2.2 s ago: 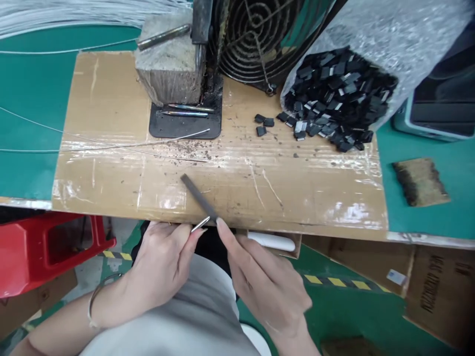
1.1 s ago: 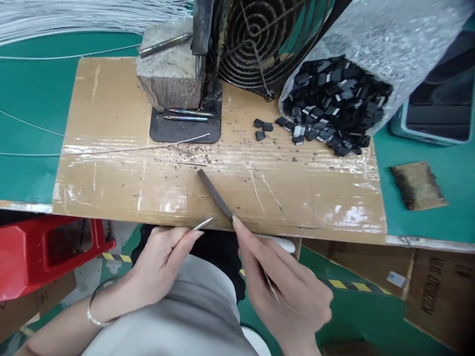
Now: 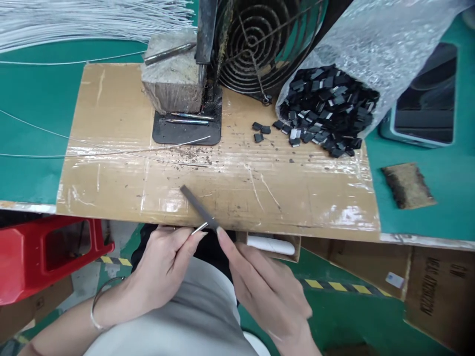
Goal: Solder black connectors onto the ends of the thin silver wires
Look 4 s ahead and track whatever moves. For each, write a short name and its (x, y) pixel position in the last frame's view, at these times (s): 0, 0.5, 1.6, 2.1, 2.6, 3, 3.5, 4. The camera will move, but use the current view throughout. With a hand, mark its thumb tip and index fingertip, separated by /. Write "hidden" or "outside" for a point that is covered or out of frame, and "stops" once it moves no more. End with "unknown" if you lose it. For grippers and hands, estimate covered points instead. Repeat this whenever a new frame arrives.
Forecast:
flat metal file: (202, 211) (216, 228) hidden (227, 190) (133, 228) (118, 219) (126, 224) (103, 203)
silver soldering iron tip: (197, 230) (199, 230) (106, 113) (148, 48) stops
thin piece of solder wire: hidden hidden hidden (316, 287) (248, 249) (199, 223) (225, 225) (274, 131)
left hand: (194, 231)/(182, 258) (194, 232)/(186, 259) (108, 136)/(108, 161) (139, 76)/(131, 93) (138, 204)/(172, 206) (152, 203)/(167, 218) (179, 198)/(166, 221) (141, 173)/(138, 186)

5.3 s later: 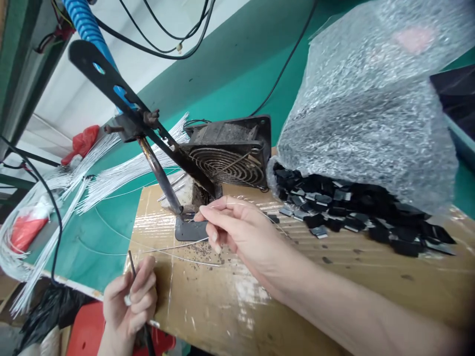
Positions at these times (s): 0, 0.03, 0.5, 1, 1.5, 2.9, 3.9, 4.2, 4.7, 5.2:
thin piece of solder wire: (226, 211) (226, 210) (228, 204) stops
left hand: (129, 272)/(128, 287) (129, 272)/(128, 287) (136, 273)/(129, 285) (134, 269)/(129, 284) (131, 271)/(126, 287) (133, 270)/(126, 288) (137, 269)/(129, 286) (138, 268)/(130, 284) (134, 268)/(127, 285) (133, 268)/(128, 284)
right hand: (194, 206)/(205, 217) (195, 205)/(205, 216) (195, 203)/(205, 209) (193, 204)/(203, 212) (190, 206)/(201, 211) (192, 203)/(199, 213) stops

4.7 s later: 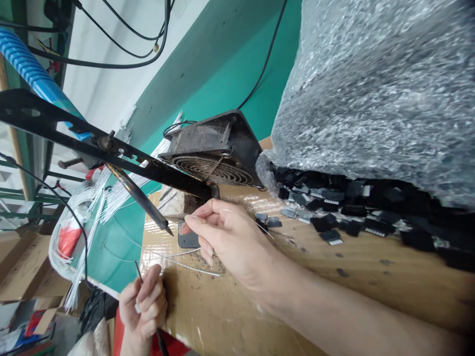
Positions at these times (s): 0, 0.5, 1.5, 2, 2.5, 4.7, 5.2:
flat metal file: (148, 302) (147, 302) (146, 292) (113, 350) (311, 294) hidden hidden
left hand: (141, 278)/(139, 293) (139, 279)/(140, 293) (150, 277)/(148, 305) (117, 311)/outside (167, 311)/(173, 281) unknown

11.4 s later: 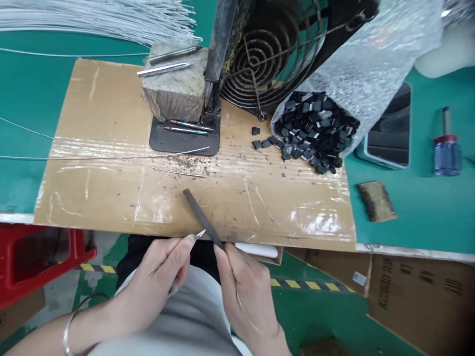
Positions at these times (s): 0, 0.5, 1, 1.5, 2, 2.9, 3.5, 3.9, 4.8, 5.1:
flat metal file: (204, 219) (214, 252) (206, 228) (207, 232) (213, 251) (203, 221) (208, 237) (203, 227) (206, 241) (198, 220)
silver soldering iron tip: (197, 236) (198, 240) (197, 237) (197, 240) (196, 243) (196, 241) (195, 244) (196, 241) (195, 247) (195, 243)
thin piece of solder wire: (249, 318) (254, 340) (246, 321) (247, 325) (259, 348) (254, 324) (257, 336) (255, 325) (257, 340) (252, 323)
left hand: (192, 235)/(179, 283) (189, 236)/(178, 282) (189, 237)/(179, 283) (188, 239)/(180, 277) (189, 244)/(179, 280) (190, 246)/(175, 278) (190, 245)/(173, 277) (193, 244)/(173, 277) (190, 247)/(176, 278) (188, 245)/(179, 276)

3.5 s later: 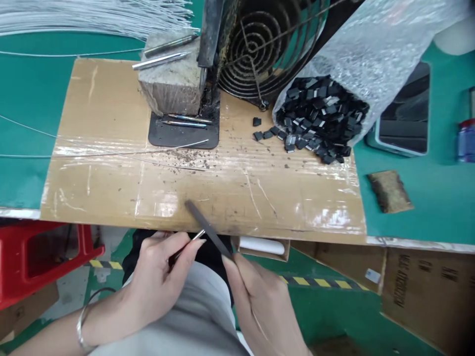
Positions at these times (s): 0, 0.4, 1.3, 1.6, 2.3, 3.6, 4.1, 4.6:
flat metal file: (209, 230) (204, 221) (207, 235) (199, 214) (200, 213) (212, 237) (199, 211) (197, 211)
thin piece of solder wire: (259, 326) (257, 316) (258, 330) (253, 314) (254, 314) (260, 331) (252, 315) (250, 317)
left hand: (192, 239)/(175, 269) (194, 238)/(175, 269) (191, 240)/(177, 270) (190, 239)/(181, 268) (192, 240)/(177, 270) (195, 237)/(177, 271) (189, 239)/(180, 269) (190, 239)/(184, 270)
right hand: (228, 259)/(228, 284) (227, 255)/(225, 278) (227, 259)/(226, 280) (228, 256)/(225, 277) (227, 254)/(225, 275) (229, 257)/(226, 275) (226, 255)/(223, 275) (219, 240)/(215, 260)

